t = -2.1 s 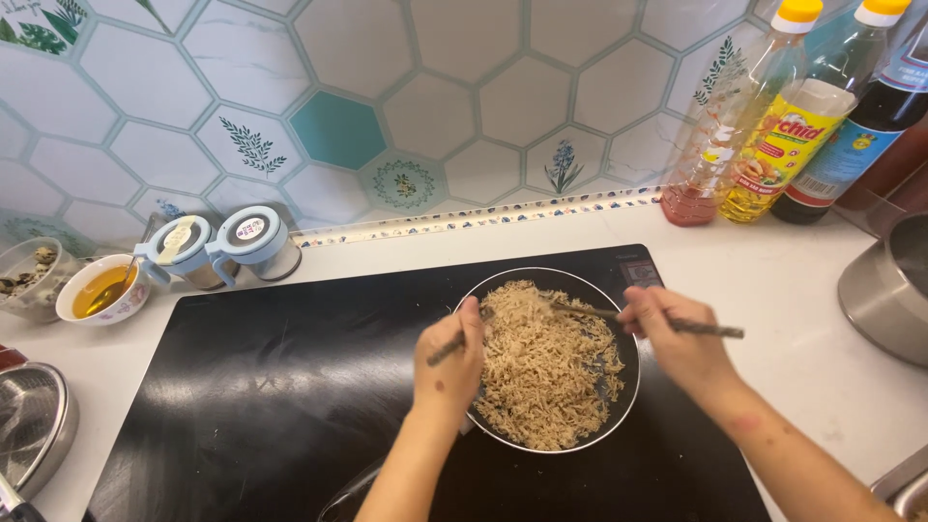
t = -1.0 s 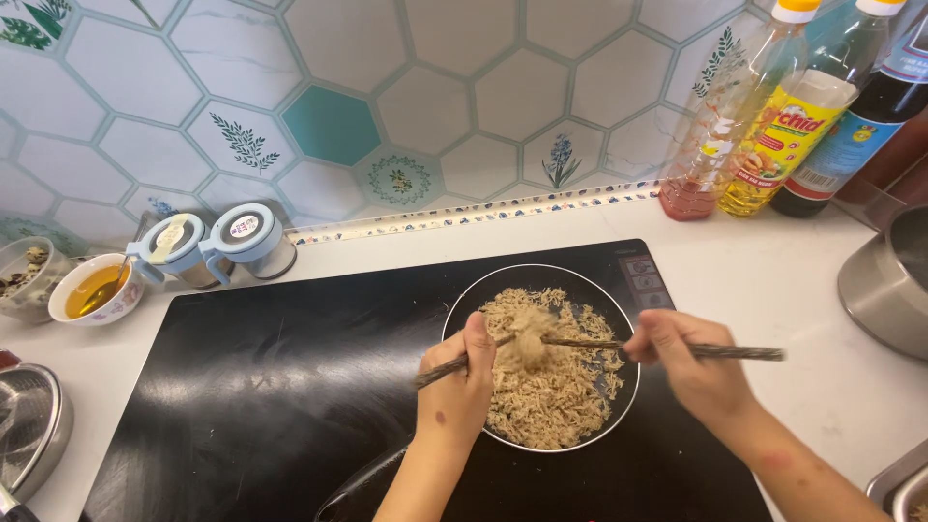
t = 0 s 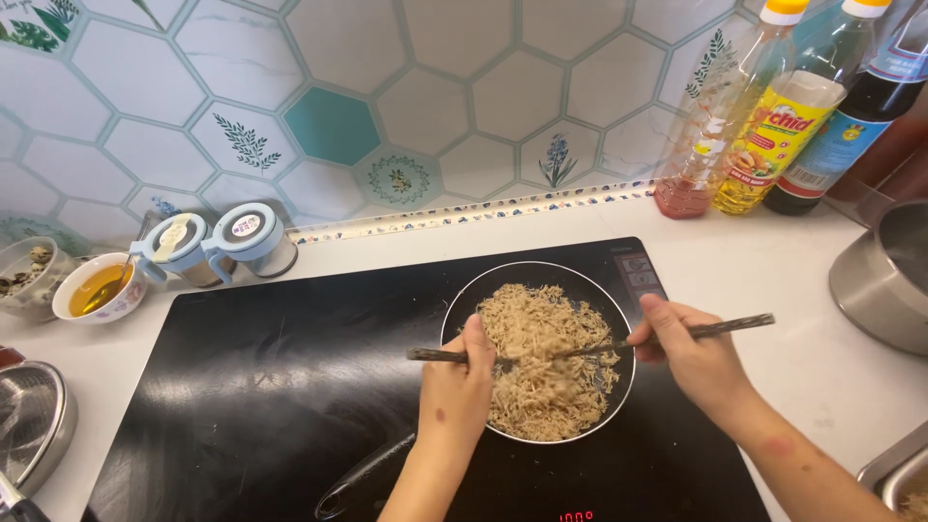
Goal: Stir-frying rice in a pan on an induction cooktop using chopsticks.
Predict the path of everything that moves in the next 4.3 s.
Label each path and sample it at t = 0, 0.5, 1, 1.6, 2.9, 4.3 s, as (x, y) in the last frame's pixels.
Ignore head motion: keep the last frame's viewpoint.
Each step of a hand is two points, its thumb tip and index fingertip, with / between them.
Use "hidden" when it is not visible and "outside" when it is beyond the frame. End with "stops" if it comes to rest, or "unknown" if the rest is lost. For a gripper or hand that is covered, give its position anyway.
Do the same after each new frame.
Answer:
dark wooden chopstick: (464, 358) (458, 351) (460, 355) (457, 345) (437, 343) (611, 281)
dark wooden chopstick: (660, 338) (660, 343) (651, 351) (655, 332) (692, 311) (645, 299)
left hand: (473, 321)/(487, 370) (467, 319)/(482, 368) (472, 326)/(481, 384) (464, 313)/(484, 363) (447, 304)/(468, 357) (557, 397)/(524, 322)
right hand: (652, 302)/(637, 339) (650, 305)/(638, 346) (645, 307)/(640, 350) (647, 291)/(637, 333) (692, 273)/(671, 311) (621, 275)/(629, 279)

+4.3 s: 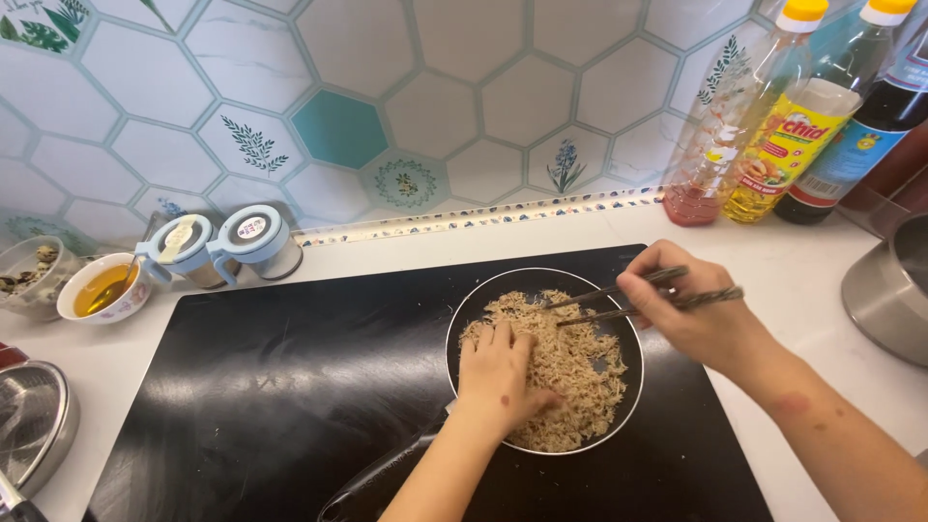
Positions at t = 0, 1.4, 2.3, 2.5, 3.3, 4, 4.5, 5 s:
dark wooden chopstick: (615, 289) (570, 326) (660, 330) (646, 366) (656, 393) (680, 380) (655, 338) (610, 370)
dark wooden chopstick: (650, 307) (591, 345) (674, 342) (680, 385) (688, 403) (711, 392) (683, 349) (633, 385)
small black frying pan: (545, 360) (527, 354) (537, 362) stops
light brown rice: (547, 370) (523, 361) (535, 367) stops
left hand: (559, 404)/(526, 328) (432, 444)/(403, 438) (437, 442)/(408, 443) (436, 442)/(408, 439) (438, 441)/(409, 442) stops
right hand: (625, 283)/(633, 287) (571, 331)/(567, 330) (649, 330)/(651, 331) (655, 371)/(656, 376) (657, 406)/(671, 400) (689, 380)/(693, 383) (660, 343)/(661, 341) (603, 376)/(606, 378)

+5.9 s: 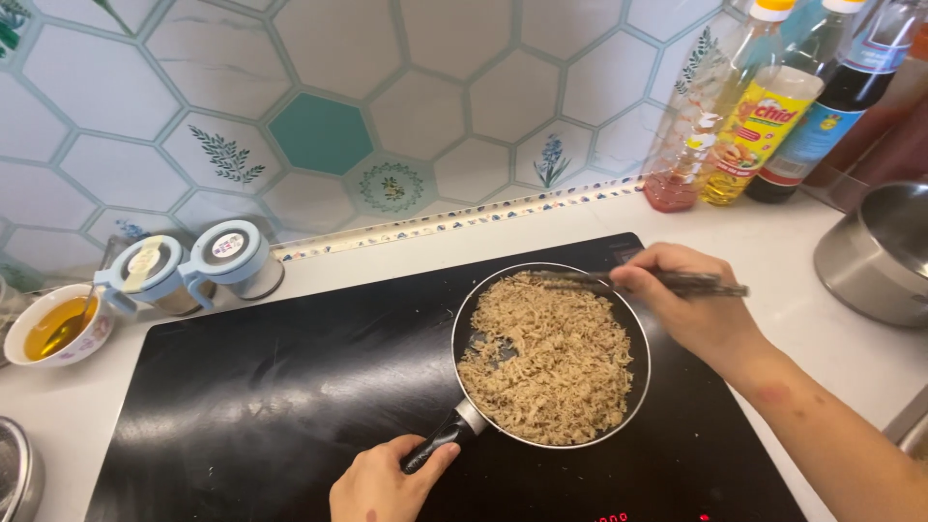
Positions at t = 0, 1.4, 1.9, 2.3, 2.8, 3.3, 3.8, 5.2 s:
dark wooden chopstick: (626, 277) (674, 332) (655, 353) (650, 312) (661, 324) (653, 373) (682, 333) (638, 358)
dark wooden chopstick: (645, 287) (689, 345) (676, 367) (665, 321) (681, 333) (677, 376) (707, 338) (652, 364)
right hand: (620, 275)/(621, 278) (662, 317)/(665, 332) (645, 342)/(647, 355) (637, 316)/(645, 313) (657, 324)/(659, 331) (653, 375)/(659, 379) (685, 328)/(686, 338) (637, 355)/(634, 359)

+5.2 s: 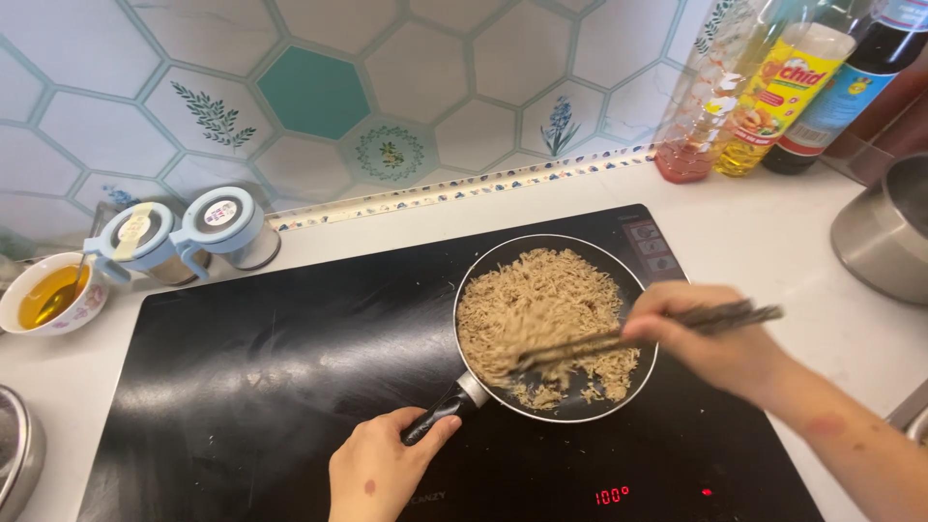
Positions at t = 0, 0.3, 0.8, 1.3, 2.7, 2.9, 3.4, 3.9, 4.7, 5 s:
dark wooden chopstick: (638, 332) (652, 317) (624, 310) (578, 284) (662, 255) (635, 296) (624, 254) (625, 306) (538, 306) (399, 335)
dark wooden chopstick: (652, 338) (674, 325) (638, 321) (598, 297) (681, 266) (658, 302) (641, 263) (645, 314) (634, 317) (750, 277)
left hand: (453, 423)/(423, 427) (452, 424)/(428, 430) (453, 421)/(426, 425) (451, 421)/(427, 425) (449, 421)/(423, 430) (449, 420)/(424, 426) (452, 421)/(424, 426) (454, 420)/(428, 424) (535, 330)/(527, 330) (434, 297)/(433, 345)
right hand: (637, 328)/(635, 332) (638, 315)/(648, 323) (607, 310)/(611, 315) (577, 277)/(573, 287) (652, 251)/(655, 259) (626, 295)/(630, 301) (616, 252)/(619, 254) (619, 301)/(616, 309) (605, 307)/(612, 305) (743, 233)/(733, 272)

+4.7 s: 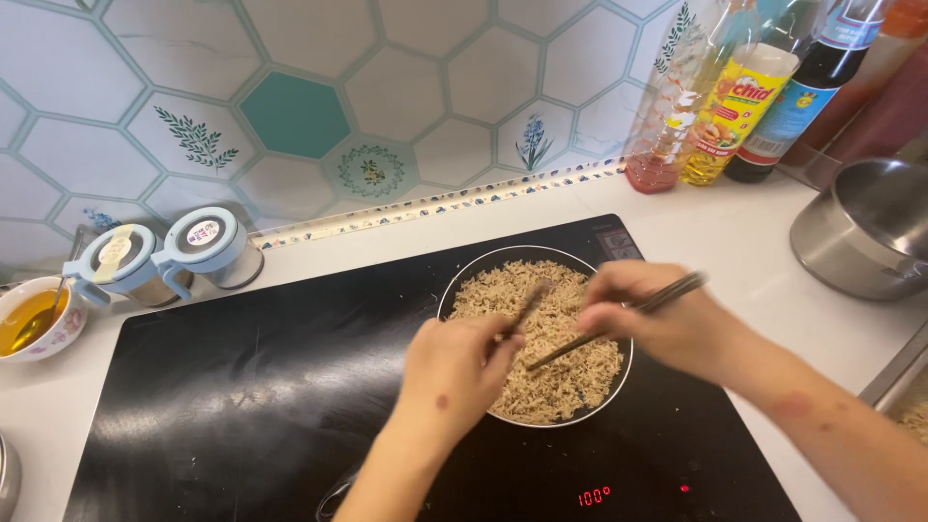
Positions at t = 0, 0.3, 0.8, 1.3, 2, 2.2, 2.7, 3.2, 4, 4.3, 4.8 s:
dark wooden chopstick: (522, 315) (387, 347) (424, 336) (435, 330) (446, 337) (454, 327) (448, 328) (450, 327) (433, 309) (449, 320) (421, 338)
dark wooden chopstick: (615, 323) (725, 283) (698, 291) (686, 293) (682, 319) (657, 307) (667, 303) (660, 309) (673, 280) (643, 295) (682, 293)
left hand: (520, 338)/(513, 339) (421, 308)/(421, 356) (444, 287)/(456, 350) (455, 283)/(466, 351) (458, 299)/(462, 357) (471, 287)/(479, 350) (457, 284)/(470, 341) (460, 286)/(475, 336) (451, 265)/(458, 313) (466, 274)/(473, 327) (439, 288)/(447, 338)
right hand: (587, 315)/(594, 312) (716, 240)/(709, 278) (705, 243)/(687, 288) (689, 246)/(676, 287) (682, 255)/(685, 305) (659, 259)/(651, 302) (664, 257)/(653, 300) (662, 273)/(649, 304) (678, 239)/(660, 276) (642, 265)/(629, 298) (678, 264)/(661, 295)

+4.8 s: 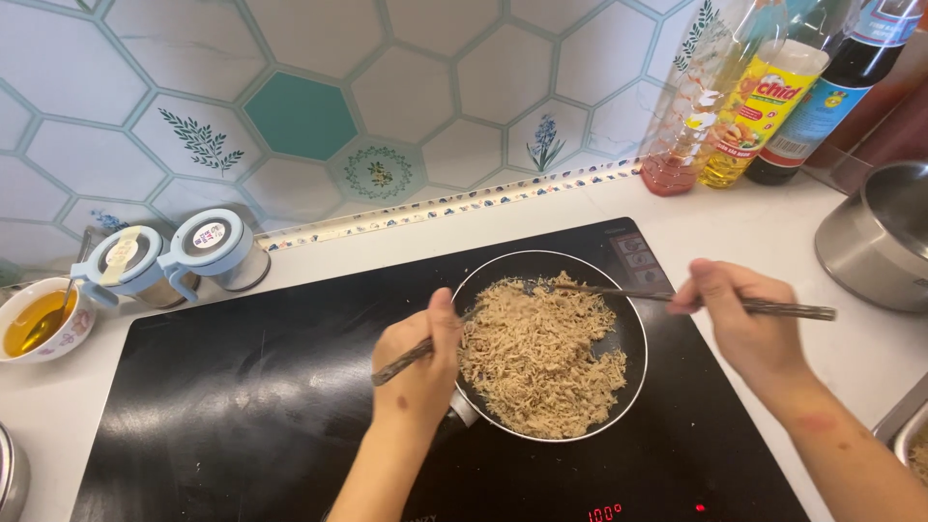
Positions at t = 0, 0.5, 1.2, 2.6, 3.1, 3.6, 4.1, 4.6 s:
dark wooden chopstick: (428, 345) (427, 347) (438, 350) (423, 326) (428, 326) (443, 340) (470, 328) (467, 309)
dark wooden chopstick: (696, 300) (712, 316) (710, 340) (738, 306) (717, 311) (694, 329) (658, 324) (643, 309)
left hand: (446, 294)/(453, 344) (438, 294)/(452, 357) (447, 308)/(463, 361) (437, 282)/(452, 347) (438, 277)/(457, 335) (459, 288)/(480, 347) (484, 283)/(493, 335) (484, 268)/(487, 308)
right hand: (693, 270)/(674, 301) (720, 284)/(694, 313) (707, 294)/(698, 334) (748, 250)/(724, 304) (738, 267)/(712, 311) (697, 292)/(674, 326) (653, 294)/(640, 323) (633, 285)/(621, 305)

